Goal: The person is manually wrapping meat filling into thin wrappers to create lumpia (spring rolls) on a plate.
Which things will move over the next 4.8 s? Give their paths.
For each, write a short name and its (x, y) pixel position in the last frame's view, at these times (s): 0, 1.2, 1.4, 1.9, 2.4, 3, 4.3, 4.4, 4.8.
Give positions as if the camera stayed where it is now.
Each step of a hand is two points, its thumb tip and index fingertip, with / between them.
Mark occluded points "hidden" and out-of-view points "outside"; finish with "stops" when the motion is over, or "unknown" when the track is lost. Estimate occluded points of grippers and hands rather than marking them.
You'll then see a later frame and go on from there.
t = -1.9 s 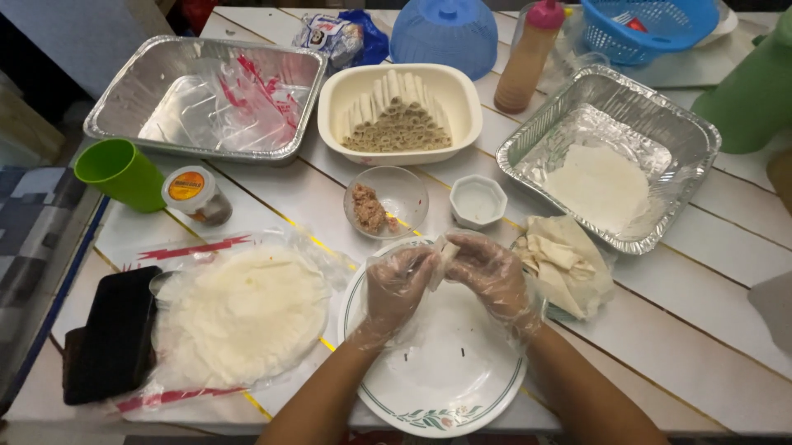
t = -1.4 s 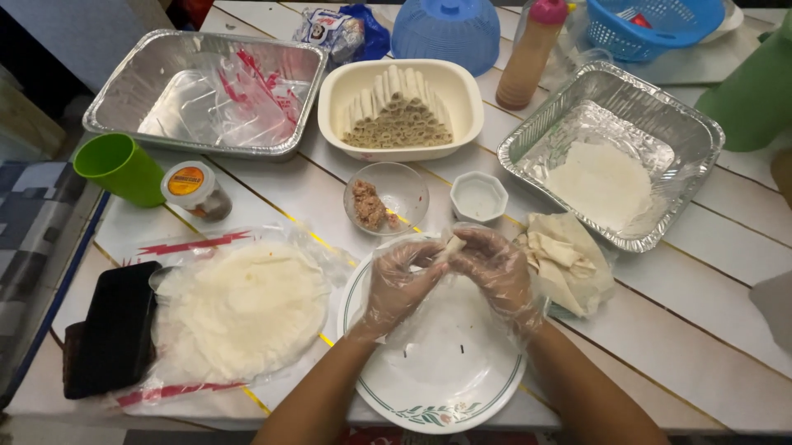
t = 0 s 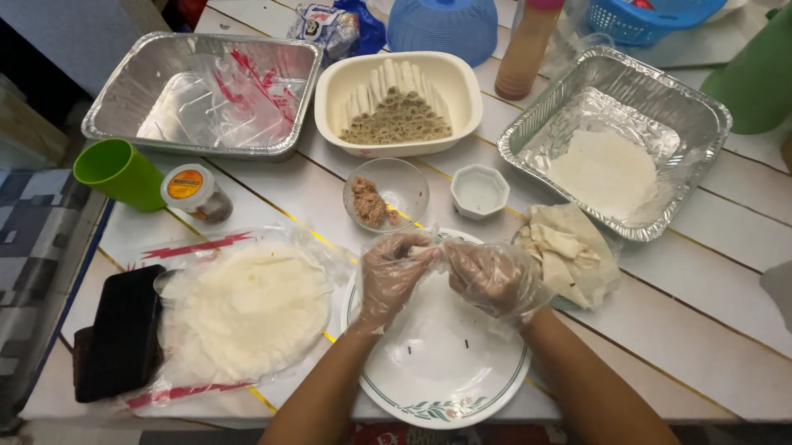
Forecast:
meat-filled lumpia wrapper: (428, 252) (440, 262) (438, 258) (442, 259) (449, 260) (451, 252) (455, 264) stops
left hand: (446, 251)/(430, 243) (447, 264)/(438, 237) (446, 267)/(434, 228) (444, 263)/(419, 215) (435, 265)/(419, 218) (430, 254)/(410, 212) (441, 261)/(419, 213) (440, 262)/(419, 213) (436, 258)/(426, 227)
right hand: (460, 254)/(455, 252) (459, 258)/(456, 246) (445, 269)/(444, 247) (461, 255)/(465, 243) (467, 241)/(475, 230) (489, 237)/(499, 223) (455, 261)/(457, 245) (453, 261)/(465, 245) (454, 268)/(469, 260)

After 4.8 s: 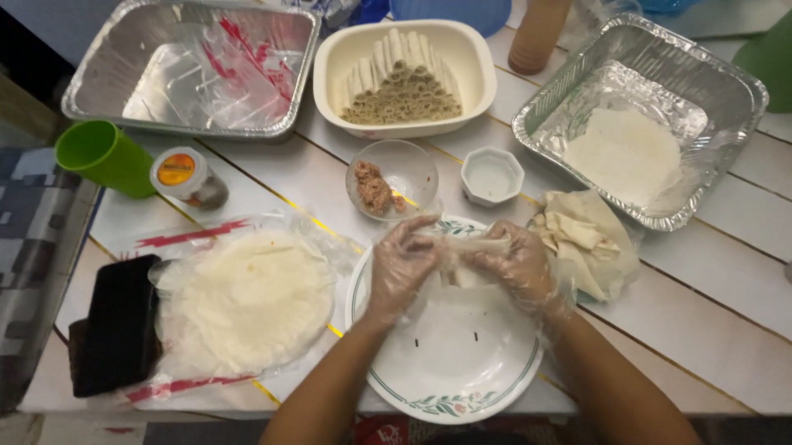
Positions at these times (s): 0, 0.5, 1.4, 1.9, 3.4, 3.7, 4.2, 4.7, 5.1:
meat-filled lumpia wrapper: (465, 260) (465, 257) (469, 245) (471, 243) (468, 249) (469, 253) (456, 297) (457, 299) (479, 272)
left hand: (447, 250)/(437, 215) (442, 244)/(427, 210) (433, 236)/(431, 204) (452, 254)/(438, 211) (450, 243)/(449, 229) (439, 266)/(442, 255) (421, 293)/(428, 279) (407, 267)/(430, 264) (445, 266)/(449, 252)
right hand: (465, 258)/(481, 250) (468, 256)/(483, 247) (475, 239)/(497, 233) (483, 233)/(504, 227) (475, 255)/(477, 220) (481, 264)/(483, 257) (492, 291)/(484, 286) (484, 312)/(461, 296) (499, 281)/(479, 251)

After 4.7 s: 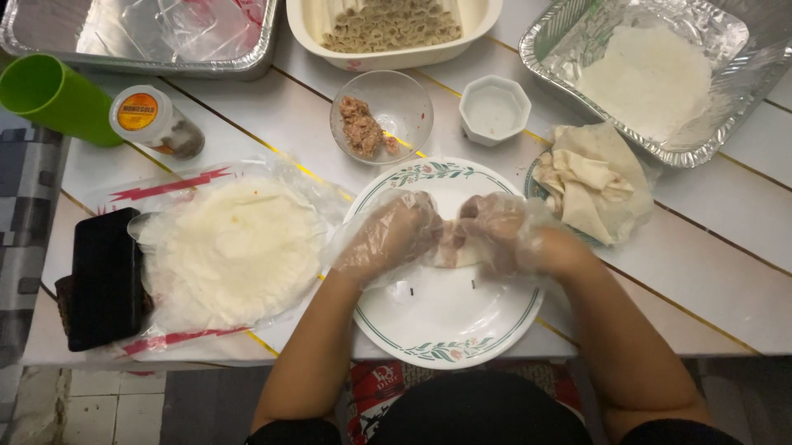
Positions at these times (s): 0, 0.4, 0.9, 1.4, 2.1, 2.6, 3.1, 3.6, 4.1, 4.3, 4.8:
meat-filled lumpia wrapper: (453, 245) (475, 215) (460, 214) (459, 204) (459, 200) (447, 202) (446, 201) (453, 188) (454, 192) (462, 210) (460, 178)
left hand: (400, 212)/(424, 208) (438, 209)/(443, 194) (427, 200)/(431, 168) (428, 194)/(427, 169) (445, 201)/(437, 169) (441, 190)/(433, 166) (443, 185)/(433, 162) (433, 177)/(417, 149) (436, 177)/(435, 161) (443, 192)/(444, 179) (433, 170)/(436, 157)
right hand: (481, 257)/(457, 241) (497, 223)/(476, 192) (471, 205)/(469, 182) (485, 182)/(483, 177) (484, 176)/(480, 173) (485, 200)/(479, 178) (478, 206)/(473, 171) (480, 195)/(481, 169) (476, 189)/(476, 158) (470, 184)/(474, 148) (472, 187)/(476, 172)

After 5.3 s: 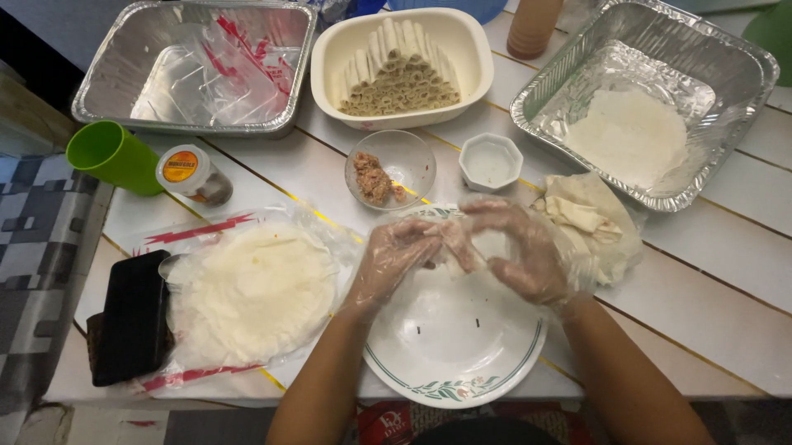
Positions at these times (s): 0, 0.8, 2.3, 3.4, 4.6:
left hand: (447, 238)/(441, 227) (445, 227)/(442, 216) (459, 247)/(453, 235) (458, 243)/(451, 248) (463, 245)/(463, 247)
right hand: (476, 252)/(465, 230) (484, 230)/(478, 224) (481, 233)/(473, 238) (482, 235)/(471, 245) (484, 224)/(475, 233)

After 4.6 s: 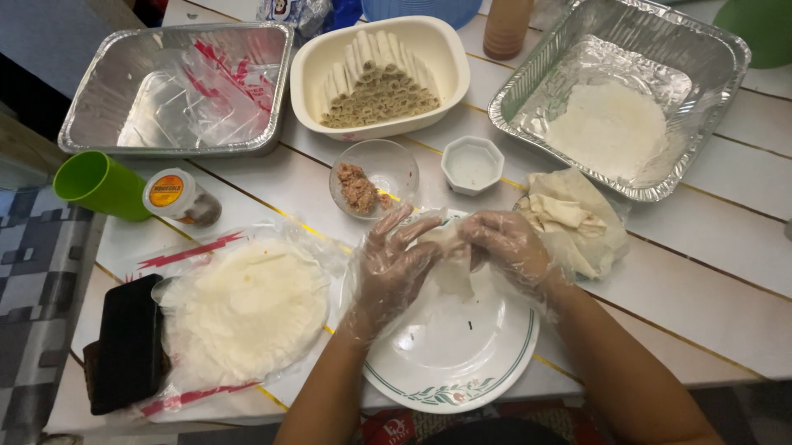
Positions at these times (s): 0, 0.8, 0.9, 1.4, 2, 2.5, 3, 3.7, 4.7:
meat-filled lumpia wrapper: (452, 257) (451, 255) (451, 256) (444, 237) (439, 242) (439, 235) (440, 243) (440, 243) (453, 249)
left hand: (443, 250)/(443, 252) (441, 252)/(441, 255) (442, 254)/(438, 249) (450, 255)/(431, 250) (428, 247)/(424, 251) (431, 249)/(430, 248) (438, 247)/(428, 250) (428, 243)/(411, 224) (429, 243)/(420, 233)
right hand: (466, 227)/(459, 236) (464, 228)/(457, 232) (465, 226)/(458, 230) (460, 228)/(454, 228) (453, 240)/(457, 216) (446, 247)/(449, 222) (451, 247)/(455, 219) (456, 238)/(464, 214) (470, 228)/(465, 204)

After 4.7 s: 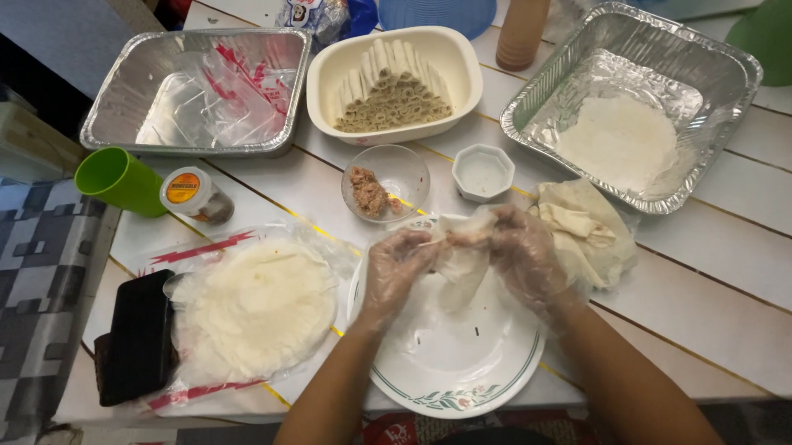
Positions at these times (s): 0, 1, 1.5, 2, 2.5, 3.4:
meat-filled lumpia wrapper: (464, 253) (444, 235) (455, 240) (477, 239) (473, 239) (465, 264)
left hand: (440, 247)/(431, 237) (407, 225)/(416, 214) (431, 248)/(426, 230) (444, 250)/(455, 236) (415, 250)/(431, 235) (430, 292)/(414, 241)
right hand: (482, 232)/(477, 209) (468, 266)/(462, 220) (467, 255)/(475, 192) (477, 258)/(485, 185) (481, 278)/(476, 198) (506, 301)/(451, 258)

